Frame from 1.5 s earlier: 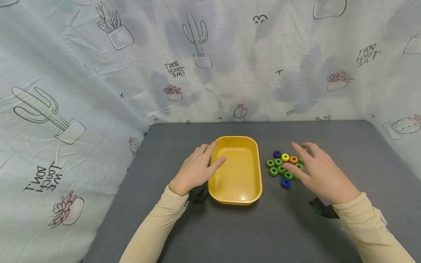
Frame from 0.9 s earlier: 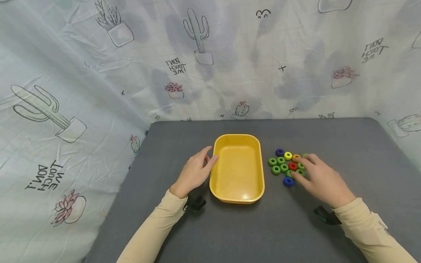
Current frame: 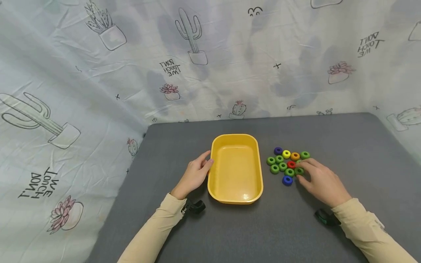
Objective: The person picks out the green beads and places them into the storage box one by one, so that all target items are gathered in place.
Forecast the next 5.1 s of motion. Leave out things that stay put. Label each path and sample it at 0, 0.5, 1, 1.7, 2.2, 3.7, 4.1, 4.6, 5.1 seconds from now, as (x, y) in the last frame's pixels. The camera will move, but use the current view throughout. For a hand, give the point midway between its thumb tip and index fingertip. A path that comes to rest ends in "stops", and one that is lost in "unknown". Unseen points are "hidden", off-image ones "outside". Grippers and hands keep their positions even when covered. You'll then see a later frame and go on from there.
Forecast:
green ring bead: (299, 172) (299, 172) (299, 174) (295, 168) (284, 161) (227, 147) (220, 153) stops
right hand: (296, 174) (297, 175) (296, 176) (292, 171) (281, 164) (223, 150) (216, 153) stops

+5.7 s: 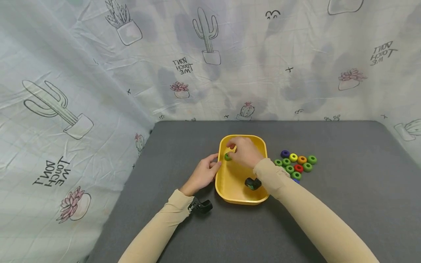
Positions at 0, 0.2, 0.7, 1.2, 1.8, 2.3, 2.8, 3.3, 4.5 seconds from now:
right hand: (225, 152) (229, 151) (248, 157) (277, 160) (302, 163) (308, 167) (306, 170) (307, 172) (310, 166)

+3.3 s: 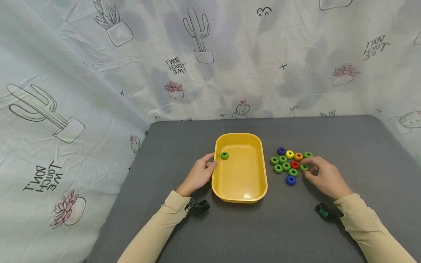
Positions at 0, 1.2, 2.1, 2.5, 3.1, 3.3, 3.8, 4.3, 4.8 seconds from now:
green ring bead: (304, 167) (307, 161) (280, 151) (270, 147) (258, 142) (252, 140) (241, 142) (233, 145) (231, 149)
right hand: (303, 170) (305, 163) (278, 152) (267, 148) (256, 143) (250, 142) (239, 144) (231, 147) (228, 150)

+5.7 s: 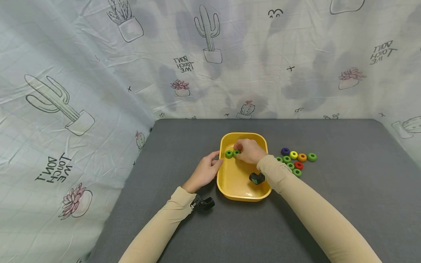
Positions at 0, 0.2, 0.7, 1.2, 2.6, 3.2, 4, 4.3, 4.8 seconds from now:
right hand: (233, 154) (234, 154) (237, 148) (257, 147) (303, 152) (311, 150) (314, 150) stops

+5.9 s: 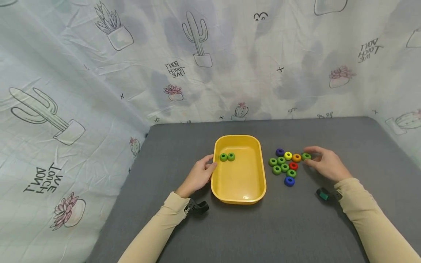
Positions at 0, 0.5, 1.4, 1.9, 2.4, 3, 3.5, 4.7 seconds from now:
green ring bead: (307, 156) (306, 158) (307, 155) (306, 153) (300, 152) (291, 153) (285, 155) (254, 145)
right hand: (303, 156) (303, 157) (304, 156) (304, 154) (299, 152) (289, 154) (283, 155) (252, 147)

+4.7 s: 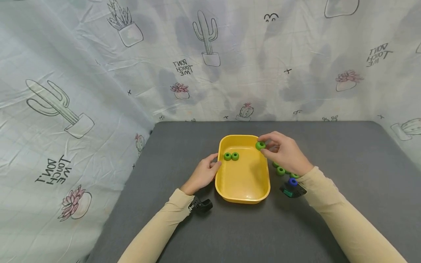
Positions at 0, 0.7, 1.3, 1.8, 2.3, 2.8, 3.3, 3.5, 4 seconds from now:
green ring bead: (261, 145) (240, 143) (229, 152) (227, 156) (227, 158) stops
right hand: (258, 147) (238, 145) (226, 154) (224, 159) (223, 160) (222, 161) (226, 155) (229, 152) (244, 145)

